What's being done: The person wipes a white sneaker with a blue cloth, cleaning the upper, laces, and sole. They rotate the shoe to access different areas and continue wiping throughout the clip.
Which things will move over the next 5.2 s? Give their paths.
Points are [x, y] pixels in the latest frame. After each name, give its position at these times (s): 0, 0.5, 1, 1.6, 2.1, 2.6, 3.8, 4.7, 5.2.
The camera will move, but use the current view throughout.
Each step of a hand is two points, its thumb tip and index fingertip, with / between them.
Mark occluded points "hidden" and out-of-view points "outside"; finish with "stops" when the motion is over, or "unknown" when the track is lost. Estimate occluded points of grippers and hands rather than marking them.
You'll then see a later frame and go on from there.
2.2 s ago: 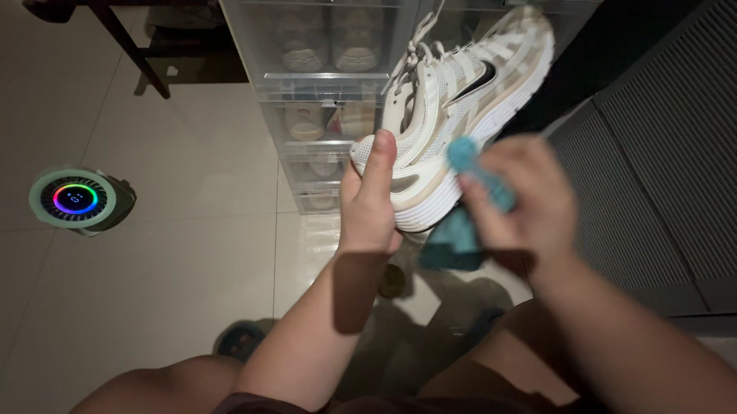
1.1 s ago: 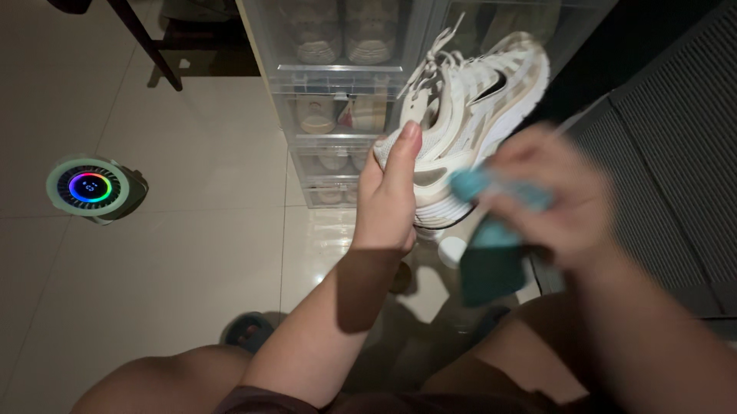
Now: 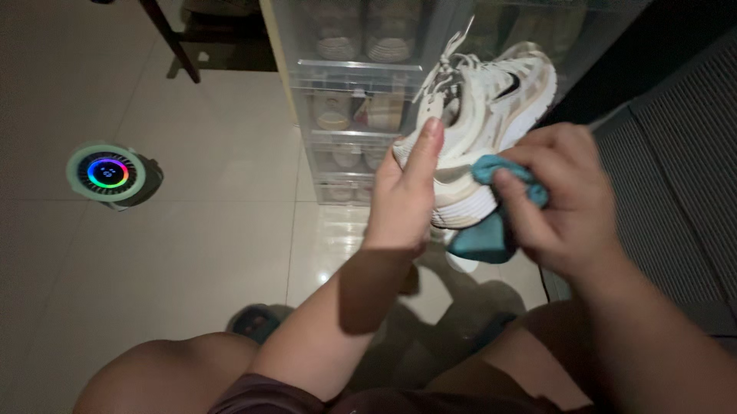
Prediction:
white and beige sneaker: [474, 124] [466, 116] [470, 116] [477, 125] [482, 131] [485, 132] [484, 130] [466, 134] [460, 135]
blue cloth: [493, 209] [491, 205] [497, 196] [461, 196] [460, 204] [472, 204] [511, 215] [502, 208] [485, 214]
left hand: [431, 126]/[449, 125] [435, 132]/[448, 136] [440, 134]/[447, 142] [443, 139]/[459, 141] [449, 145]/[459, 148] [447, 141]/[462, 144] [439, 137]/[459, 134] [420, 125]/[443, 129] [429, 140]/[447, 152]
right hand: [495, 177]/[496, 162] [487, 180]/[492, 165] [484, 181]/[491, 171] [462, 219]/[463, 203] [462, 229]/[464, 210] [472, 218]/[481, 202] [510, 179]/[523, 172] [494, 192]/[497, 169] [479, 202]/[492, 194]

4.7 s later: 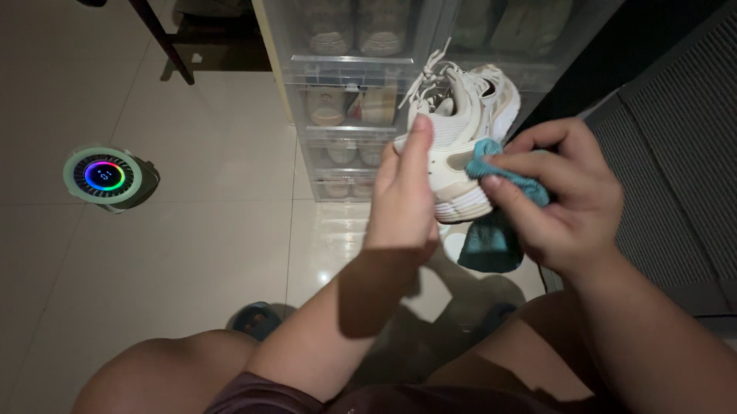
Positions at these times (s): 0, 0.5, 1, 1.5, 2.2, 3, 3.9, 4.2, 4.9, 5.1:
white and beige sneaker: [461, 129] [455, 130] [457, 132] [459, 146] [483, 89] [452, 145] [464, 134] [468, 146] [455, 154] [454, 148]
blue cloth: [497, 201] [482, 208] [475, 201] [533, 212] [556, 207] [592, 217] [500, 220] [548, 207] [555, 233] [516, 226]
left hand: [415, 121]/[438, 124] [424, 135]/[443, 147] [424, 137]/[442, 149] [430, 129]/[441, 134] [537, 224]/[508, 173] [395, 110]/[419, 84] [444, 142]/[429, 97] [438, 135]/[443, 97] [401, 120]/[440, 101] [405, 121]/[441, 104]
right hand: [489, 185]/[492, 163] [475, 196]/[487, 187] [464, 206]/[477, 197] [541, 148]/[541, 148] [546, 149]/[535, 119] [586, 157]/[577, 141] [491, 203]/[488, 178] [536, 184]/[542, 157] [545, 201]/[538, 178] [505, 197]/[504, 168]

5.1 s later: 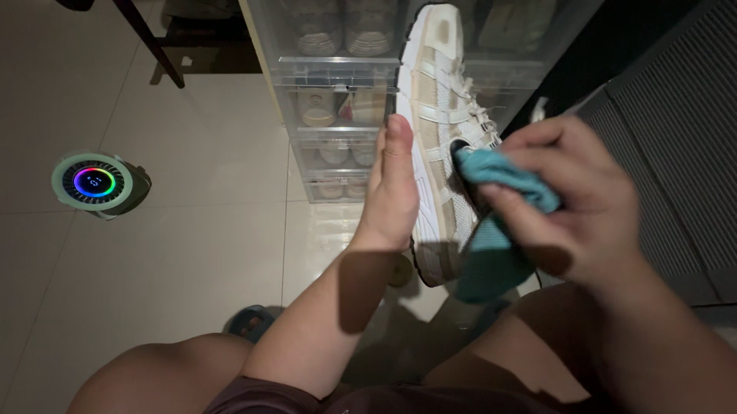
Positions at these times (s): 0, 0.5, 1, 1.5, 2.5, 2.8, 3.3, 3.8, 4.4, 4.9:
white and beige sneaker: [440, 144] [448, 151] [458, 163] [466, 154] [457, 153] [452, 148] [443, 149] [441, 145] [442, 141] [444, 114]
blue cloth: [501, 219] [593, 230] [622, 205] [475, 214] [524, 221] [542, 205] [561, 205] [543, 218] [506, 212] [490, 207]
left hand: [389, 118]/[426, 101] [379, 134]/[460, 108] [378, 138]/[467, 114] [424, 176]/[465, 140] [411, 159]/[464, 126] [396, 143]/[453, 120] [376, 135]/[457, 112] [384, 129]/[433, 107] [396, 139]/[415, 91] [428, 149]/[398, 104]
right hand: [490, 190]/[487, 161] [585, 178]/[573, 167] [634, 154]/[632, 143] [475, 219]/[474, 194] [516, 193]/[512, 169] [533, 174]/[533, 158] [555, 165]/[557, 148] [545, 182]/[539, 162] [497, 198]/[505, 173] [479, 192]/[489, 165]

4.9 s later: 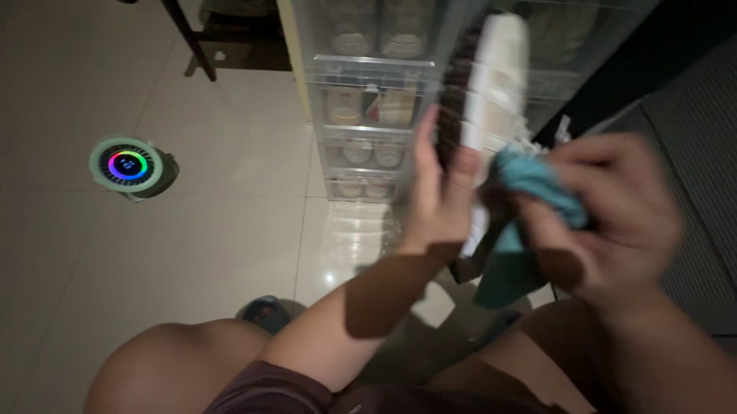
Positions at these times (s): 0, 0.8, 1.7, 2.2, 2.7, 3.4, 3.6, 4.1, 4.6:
white and beige sneaker: [481, 121] [502, 128] [507, 190] [516, 195] [492, 197] [500, 218] [497, 222] [521, 210] [535, 207]
blue cloth: [524, 216] [517, 199] [588, 173] [615, 170] [588, 176] [652, 190] [639, 212] [600, 202] [601, 158]
left hand: [465, 154]/[434, 108] [488, 172]/[449, 122] [489, 210]/[500, 136] [480, 222]/[501, 142] [460, 214]/[500, 155] [440, 217]/[508, 162] [435, 211]/[512, 155] [491, 268]/[528, 151] [565, 266]/[536, 145]
right hand: [514, 200]/[526, 174] [524, 198]/[533, 173] [605, 120]/[614, 111] [628, 103]/[619, 101] [597, 137]/[604, 114] [690, 130]/[678, 112] [676, 145]/[663, 125] [595, 163]/[593, 149] [583, 151]/[588, 138]

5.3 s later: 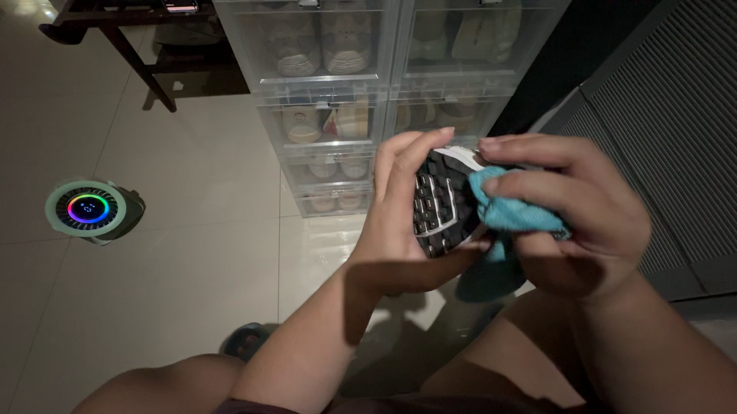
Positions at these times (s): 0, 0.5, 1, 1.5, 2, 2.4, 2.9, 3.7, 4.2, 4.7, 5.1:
white and beige sneaker: [447, 201] [439, 196] [445, 198] [443, 201] [451, 204] [438, 190] [431, 190] [445, 194] [451, 195] [436, 196] [443, 207]
blue cloth: [504, 221] [491, 225] [497, 226] [500, 226] [512, 244] [536, 236] [539, 246] [534, 255] [527, 242] [496, 241] [493, 241]
left hand: [489, 249]/[440, 141] [475, 246]/[431, 146] [476, 249]/[434, 147] [479, 254]/[436, 150] [479, 256]/[446, 150] [467, 234]/[423, 138] [461, 242]/[414, 138] [479, 241]/[429, 142] [482, 242]/[436, 146] [473, 240]/[425, 143] [472, 237]/[432, 151]
right hand: [506, 217]/[494, 186] [486, 219]/[482, 190] [493, 232]/[489, 192] [511, 240]/[487, 194] [507, 264]/[495, 221] [526, 176]/[506, 149] [537, 173]/[510, 162] [513, 188]/[489, 151] [516, 170]/[515, 157] [481, 207]/[491, 209] [483, 186]/[488, 188]

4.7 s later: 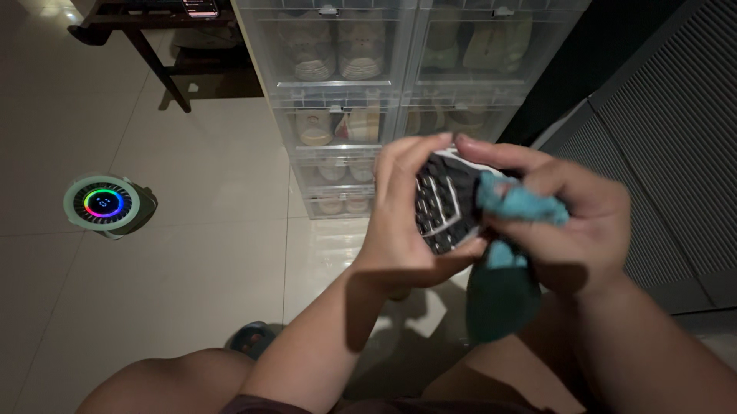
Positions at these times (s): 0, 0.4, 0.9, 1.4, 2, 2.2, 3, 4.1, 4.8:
white and beige sneaker: [449, 198] [456, 209] [439, 182] [450, 190] [442, 182] [447, 195] [453, 198] [434, 184] [457, 201]
blue cloth: [509, 241] [504, 242] [513, 209] [500, 188] [474, 223] [530, 229] [505, 222] [470, 223] [505, 199]
left hand: [484, 242]/[439, 146] [482, 239]/[447, 154] [460, 187]/[420, 122] [484, 225]/[440, 138] [467, 221]/[433, 128] [452, 220]/[438, 123] [477, 250]/[455, 143] [459, 213]/[427, 133] [484, 252]/[455, 150]
right hand: [494, 208]/[504, 211] [496, 189]/[500, 191] [525, 165]/[522, 156] [516, 189]/[501, 156] [489, 221]/[476, 193] [539, 193]/[530, 179] [516, 203]/[511, 172] [484, 218]/[470, 197] [500, 162]/[503, 163]

